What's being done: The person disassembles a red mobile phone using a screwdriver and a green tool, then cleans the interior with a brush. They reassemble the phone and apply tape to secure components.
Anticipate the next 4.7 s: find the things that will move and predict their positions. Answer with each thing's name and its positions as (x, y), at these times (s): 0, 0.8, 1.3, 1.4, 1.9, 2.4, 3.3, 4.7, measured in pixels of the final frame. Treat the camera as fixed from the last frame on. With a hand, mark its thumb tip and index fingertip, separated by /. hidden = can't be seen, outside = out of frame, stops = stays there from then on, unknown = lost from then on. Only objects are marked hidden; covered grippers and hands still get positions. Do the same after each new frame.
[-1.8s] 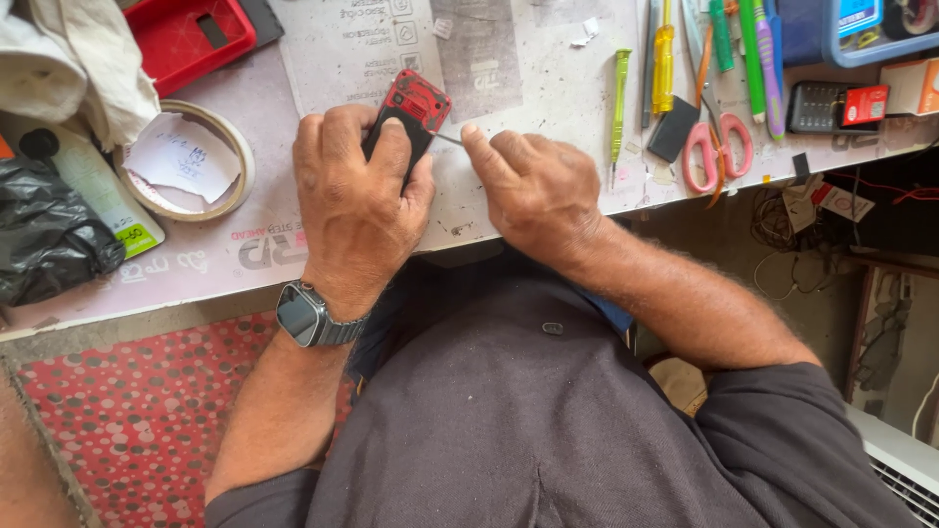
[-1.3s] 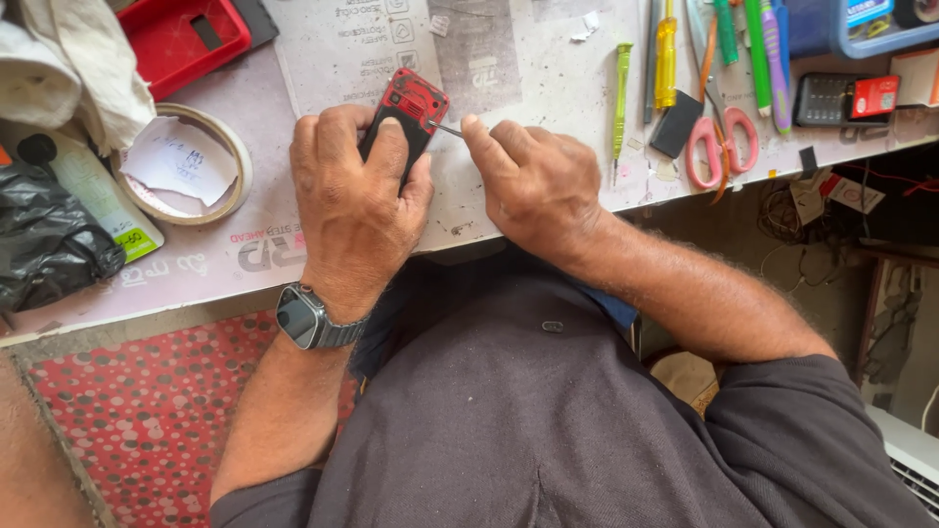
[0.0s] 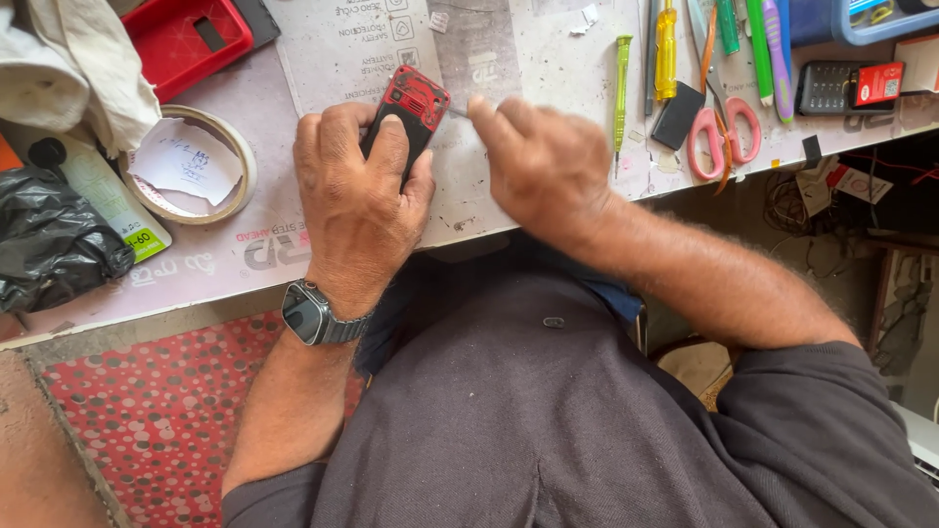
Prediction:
red and black mobile phone: (405, 122) (403, 122) (402, 124) (401, 124) (400, 123) (400, 123) (403, 159) (408, 154)
metal tweezers: (461, 113) (456, 123) (458, 120) (459, 113) (451, 128) (450, 128) (469, 161) (473, 166)
left hand: (424, 155)/(401, 130) (421, 153)/(398, 127) (418, 158)/(397, 127) (418, 158)/(397, 127) (419, 156)/(395, 127) (419, 157)/(395, 129) (390, 187)/(416, 150) (455, 203)/(424, 159)
right hand: (496, 130)/(475, 104) (495, 137)/(470, 107) (496, 132)/(474, 104) (497, 133)/(478, 105) (488, 139)/(470, 111) (485, 134)/(464, 108) (504, 174)/(480, 155) (511, 181)/(487, 155)

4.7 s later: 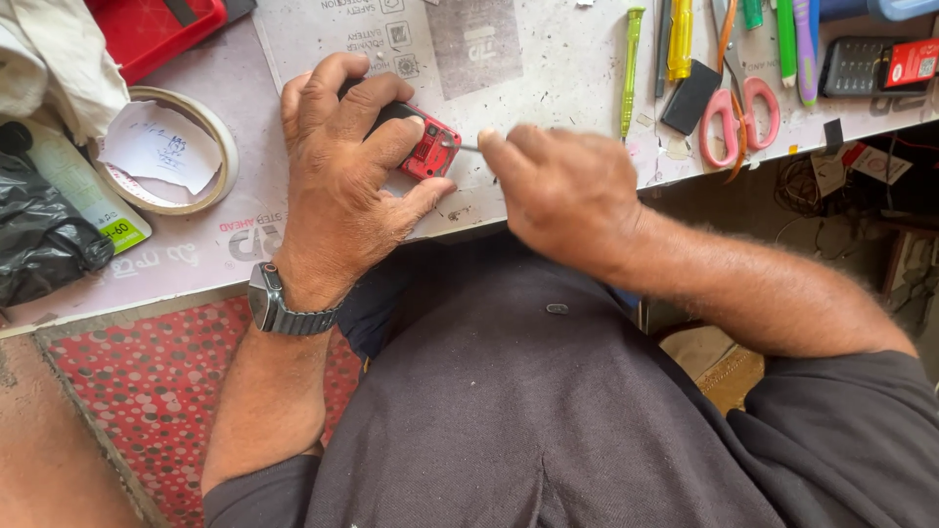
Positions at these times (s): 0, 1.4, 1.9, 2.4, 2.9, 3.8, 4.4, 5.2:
red and black mobile phone: (402, 135) (407, 132) (404, 133) (402, 131) (399, 132) (393, 134) (377, 116) (371, 113)
metal tweezers: (471, 148) (455, 160) (471, 143) (468, 138) (464, 137) (481, 129) (449, 150) (450, 150)
left hand: (452, 187)/(419, 141) (443, 184)/(413, 146) (450, 184)/(414, 146) (435, 183)/(410, 144) (440, 182)/(409, 141) (430, 183)/(405, 145) (410, 192)/(399, 137) (410, 196)/(399, 145)
right hand: (511, 164)/(486, 137) (497, 167)/(480, 156) (514, 159)/(493, 144) (511, 158)/(490, 134) (503, 154)/(487, 140) (499, 139)/(495, 131) (489, 152)/(464, 134) (491, 149)/(466, 130)

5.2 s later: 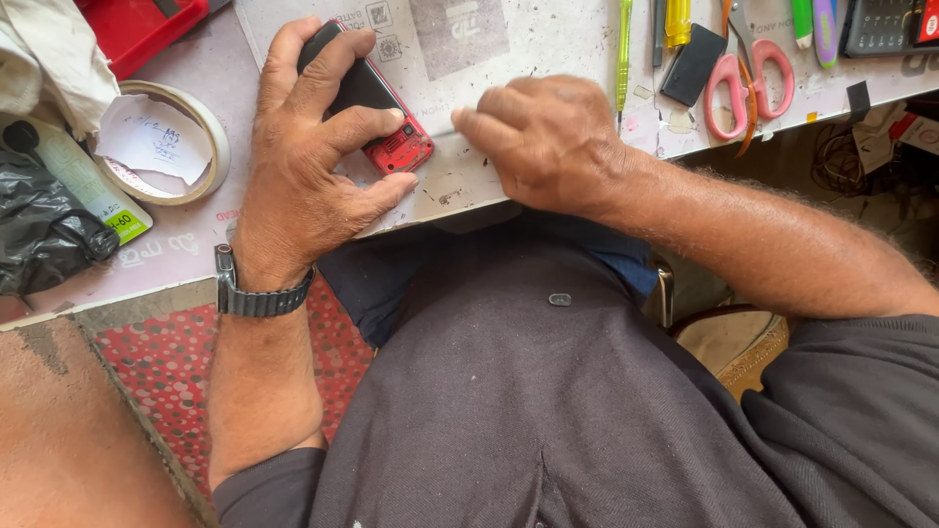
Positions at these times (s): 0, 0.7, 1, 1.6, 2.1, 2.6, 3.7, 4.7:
red and black mobile phone: (367, 100) (368, 99) (366, 98) (364, 97) (375, 92) (380, 103) (388, 115) (385, 119)
metal tweezers: (448, 135) (450, 128) (451, 125) (442, 126) (452, 182) (460, 131) (451, 114) (442, 119)
left hand: (410, 183)/(395, 131) (410, 181)/(392, 131) (410, 181)/(394, 128) (414, 168)/(388, 106) (411, 166)/(384, 101) (429, 167)/(396, 83) (436, 179)/(408, 94) (428, 177)/(402, 96)
right hand: (490, 132)/(462, 114) (483, 125)/(464, 111) (482, 129)/(468, 114) (423, 135)/(427, 108) (468, 180)/(480, 160) (480, 128)/(473, 113) (495, 119)/(467, 105) (489, 137)/(480, 124)

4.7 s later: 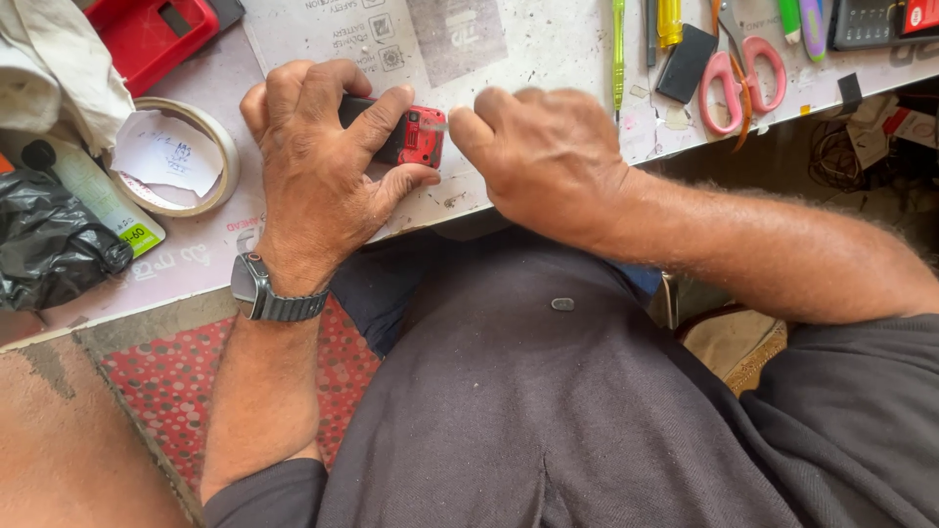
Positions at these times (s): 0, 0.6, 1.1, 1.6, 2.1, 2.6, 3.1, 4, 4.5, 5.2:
red and black mobile phone: (387, 129) (387, 130) (386, 131) (368, 132) (369, 130) (369, 131) (373, 130) (374, 128) (373, 130) (353, 94)
metal tweezers: (443, 126) (440, 130) (454, 112) (562, 18) stops
green utility knife: (788, 18) (788, 18) (788, 18) (788, 18) (788, 18) (788, 18) outside outside (778, 5) (681, 251)
left hand: (431, 184)/(404, 106) (430, 188)/(401, 108) (430, 187)/(402, 110) (403, 177)/(379, 105) (399, 180)/(371, 104) (404, 180)/(371, 109) (408, 174)/(380, 105) (394, 172)/(381, 102) (395, 163)/(376, 105) (414, 130)/(348, 84)
right hand: (490, 142)/(481, 130) (480, 141)/(469, 125) (501, 126)/(487, 115) (586, 12)/outside outside outside outside outside outside (716, 109)/(638, 36)

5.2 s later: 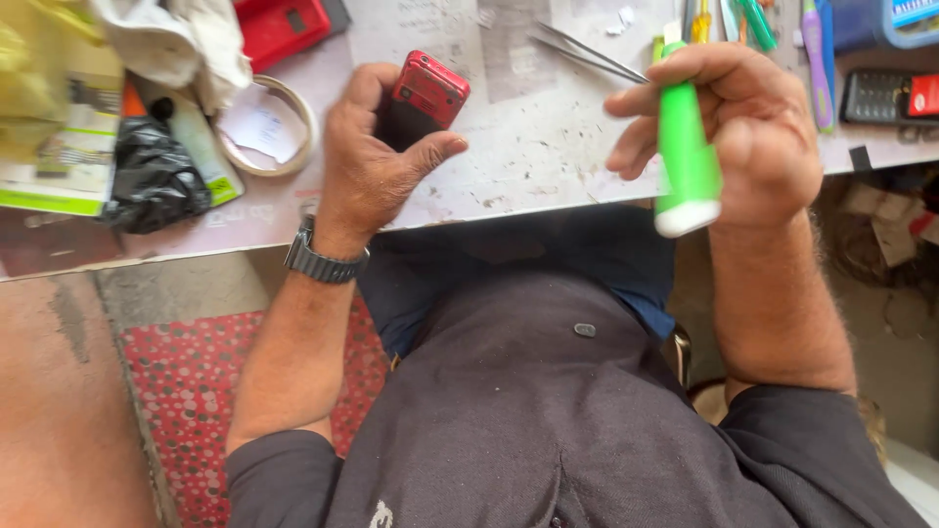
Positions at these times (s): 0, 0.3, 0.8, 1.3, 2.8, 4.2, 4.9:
red and black mobile phone: (420, 106) (451, 178) (455, 205) (467, 211) (423, 144) (458, 163) (459, 179)
green utility knife: (684, 139) (714, 172) (613, 230) (607, 234) outside (592, 107) (598, 142)
left hand: (466, 143)/(417, 97) (472, 170)/(469, 146) (472, 234)/(487, 177) (488, 233)/(483, 176) (455, 177)/(420, 144) (459, 202)/(454, 150) (469, 218)/(457, 165)
right hand: (733, 141)/(671, 79) (600, 177)/(606, 141) (536, 248)/(533, 216) (534, 240)/(519, 207) (740, 192)/(822, 32) (581, 135)/(574, 120) (575, 148)/(558, 141)

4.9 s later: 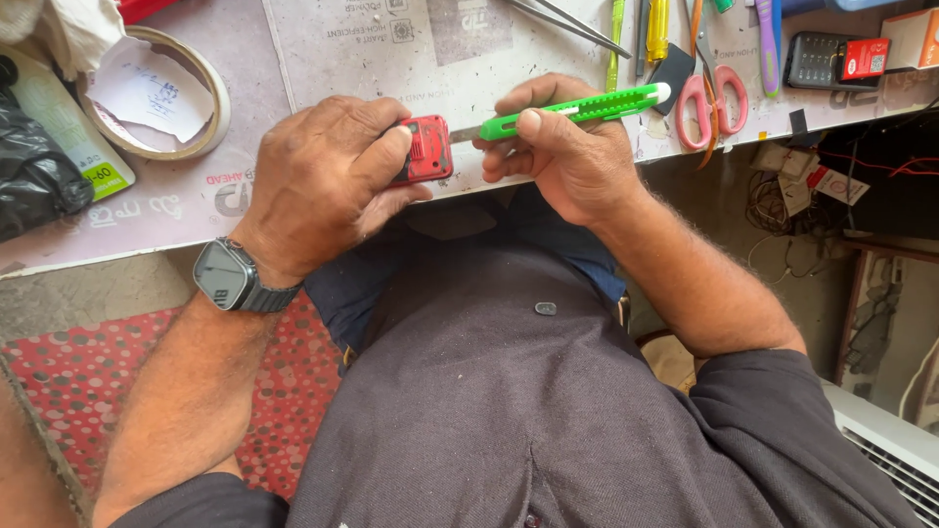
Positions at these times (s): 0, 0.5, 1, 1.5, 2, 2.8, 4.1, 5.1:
red and black mobile phone: (405, 153) (404, 156) (405, 159) (407, 163) (407, 164) (407, 169) stops
green utility knife: (572, 113) (564, 119) (563, 131) (566, 130) (567, 134) (570, 136) (563, 128) (557, 120)
left hand: (418, 195)/(403, 138) (419, 192)/(401, 142) (415, 192)/(401, 149) (418, 192)/(401, 152) (412, 190)/(402, 156) (415, 193)/(402, 159) stops
right hand: (529, 115)/(510, 107) (523, 130)/(509, 118) (514, 143)/(503, 136) (516, 139)/(506, 130) (507, 148)/(488, 138) (494, 151)/(494, 141) (487, 146)/(492, 138) (482, 139)/(486, 131)

